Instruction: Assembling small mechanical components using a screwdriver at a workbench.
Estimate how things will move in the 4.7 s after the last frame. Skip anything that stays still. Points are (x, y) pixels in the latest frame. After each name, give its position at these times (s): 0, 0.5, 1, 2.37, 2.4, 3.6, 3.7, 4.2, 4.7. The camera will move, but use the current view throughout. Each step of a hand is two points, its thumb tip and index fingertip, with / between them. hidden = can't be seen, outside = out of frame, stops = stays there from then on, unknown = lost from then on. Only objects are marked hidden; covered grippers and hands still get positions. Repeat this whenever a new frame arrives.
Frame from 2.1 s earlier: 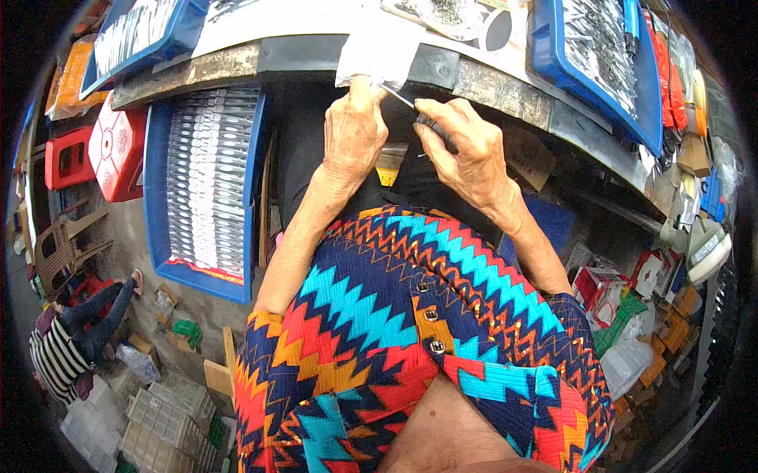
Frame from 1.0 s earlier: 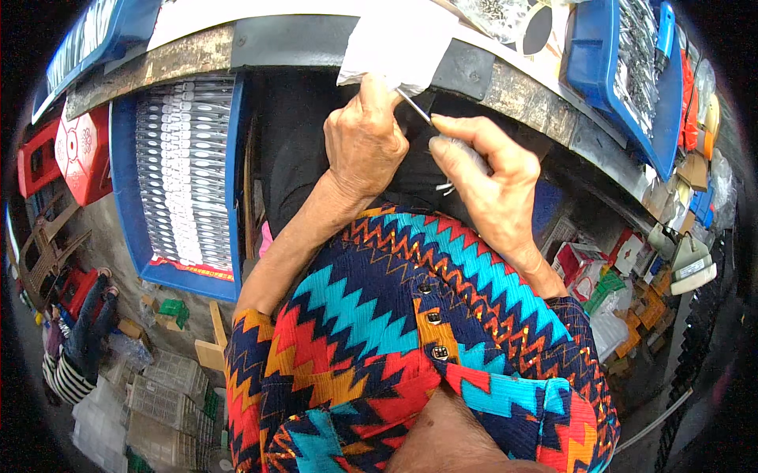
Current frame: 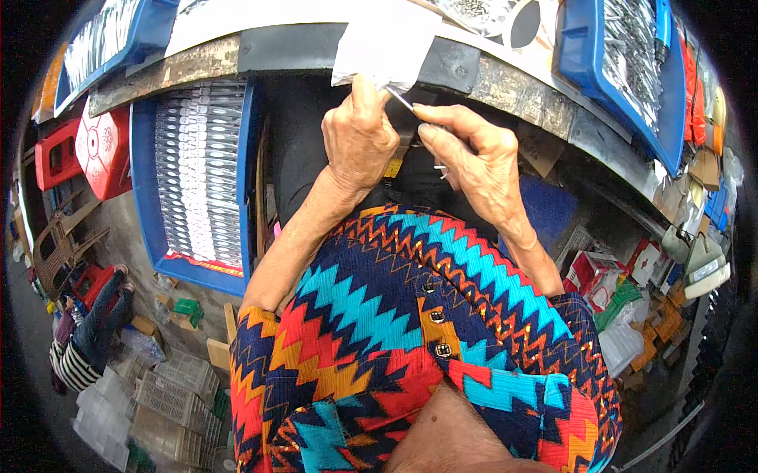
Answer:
screwdriver with gray wrapped handle: (424, 121) (431, 143) (419, 126) (430, 129) (430, 129) (424, 133) (422, 132) (432, 141) (420, 125)
small white plastic component: (381, 83) (375, 78) (369, 75) (380, 80) (379, 79) (374, 81) (375, 80) (371, 75) (364, 74)
left hand: (382, 91)/(377, 77) (373, 93)/(369, 83) (371, 84)/(364, 79) (382, 92)/(373, 93) (381, 92)/(374, 93) (374, 87)/(368, 86) (377, 87)/(369, 87) (369, 84)/(364, 79) (368, 85)/(358, 82)
right hand: (427, 136)/(420, 116) (425, 128)/(409, 112) (414, 140)/(407, 113) (424, 143)/(415, 117) (419, 141)/(414, 118) (413, 145)/(412, 123) (412, 142)/(409, 124) (436, 121)/(411, 109) (418, 132)/(408, 110)

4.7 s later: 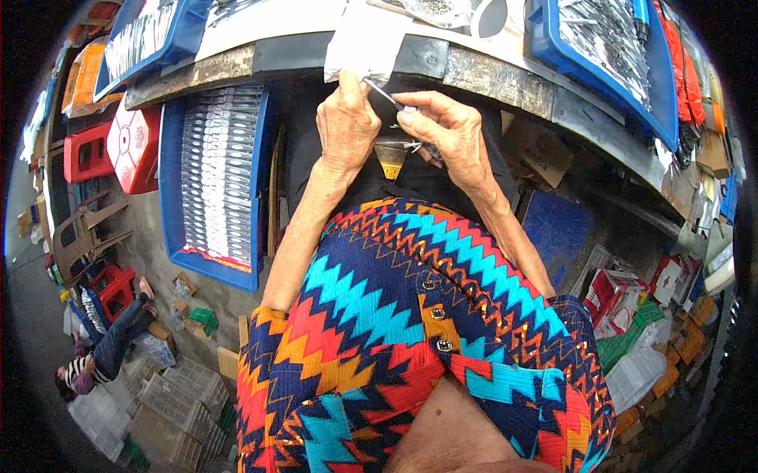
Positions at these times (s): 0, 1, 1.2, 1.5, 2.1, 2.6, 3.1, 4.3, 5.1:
screwdriver with gray wrapped handle: (407, 114) (412, 112) (411, 112) (412, 114) (392, 89) (412, 118) (412, 112) (426, 125) (439, 133)
small white plastic component: (361, 77) (365, 77) (364, 77) (365, 78) (365, 72) (367, 79) (367, 77) (378, 87) hidden
right hand: (405, 119)/(397, 102) (409, 122)/(402, 104) (407, 123)/(402, 102) (406, 126)/(401, 102) (418, 119)/(406, 95) (408, 126)/(407, 102) (403, 122)/(403, 99) (425, 133)/(415, 118) (436, 140)/(427, 122)

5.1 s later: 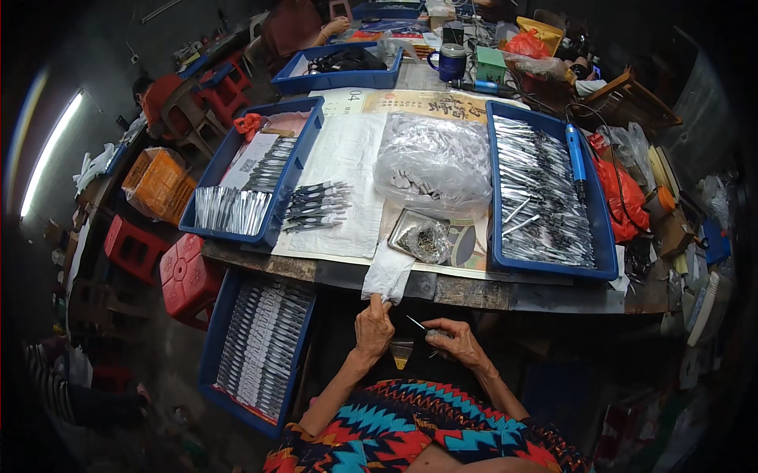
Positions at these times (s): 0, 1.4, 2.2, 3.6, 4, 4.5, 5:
screwdriver with gray wrapped handle: (431, 333) (413, 348) (446, 400) (413, 326) (411, 323) (400, 312) (402, 312)
right hand: (429, 338)/(423, 326) (417, 356)/(400, 344) (452, 415)/(436, 415) (413, 331)/(410, 320) (413, 328)/(410, 319) (411, 331)/(405, 314) (418, 331)/(404, 316)

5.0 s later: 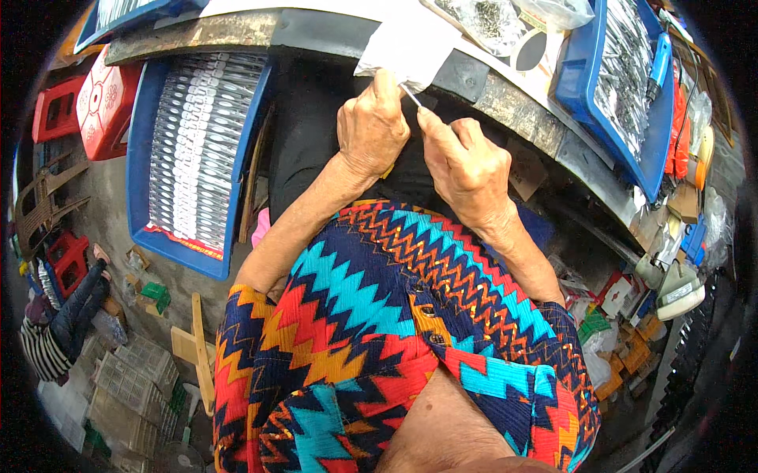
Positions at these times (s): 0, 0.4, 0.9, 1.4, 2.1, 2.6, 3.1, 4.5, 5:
screwdriver with gray wrapped handle: (419, 106) (436, 124) (426, 134) (442, 145) hidden hidden hidden (440, 134) (438, 128)
small white plastic component: (399, 80) (395, 74) (391, 83) (386, 85) (375, 116) (366, 124) (354, 129) (390, 81) (390, 81)
left hand: (398, 90)/(388, 89) (391, 87)/(386, 86) (392, 90)/(384, 85) (391, 90)/(379, 90) (374, 128)/(366, 124) (365, 133)/(356, 131) (354, 138)/(345, 137) (398, 87)/(386, 91) unknown
right hand: (436, 141)/(425, 115) (429, 130)/(425, 111) (418, 150)/(418, 129) (434, 154)/(432, 133) (368, 171)/(362, 152) (372, 156)/(367, 143) (362, 197)/(350, 181) (434, 148)/(433, 119) (433, 140)/(432, 113)

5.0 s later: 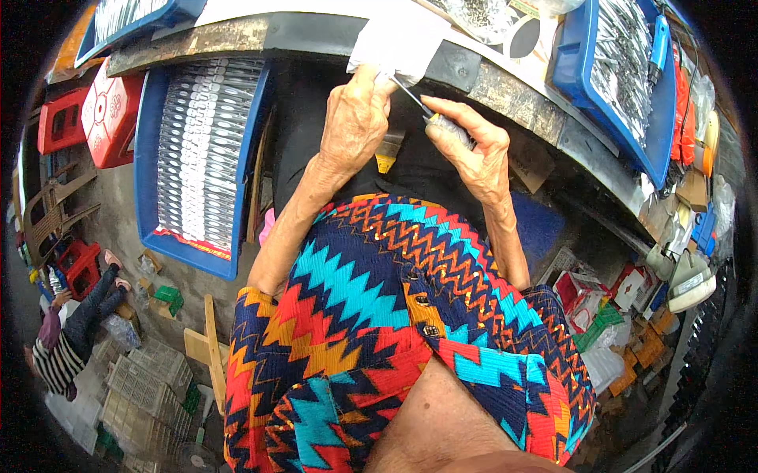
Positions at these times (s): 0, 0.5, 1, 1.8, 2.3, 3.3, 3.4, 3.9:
screwdriver with gray wrapped handle: (436, 121) (437, 119) (425, 104) (439, 126) (430, 114) (434, 127) (432, 128) (423, 126)
right hand: (431, 134)/(428, 106) (433, 130)/(430, 103) (438, 135)/(426, 106) (428, 137)/(423, 113) (421, 121)/(417, 101) (437, 110)/(411, 98) (436, 107)/(409, 96) (421, 117)/(406, 101)

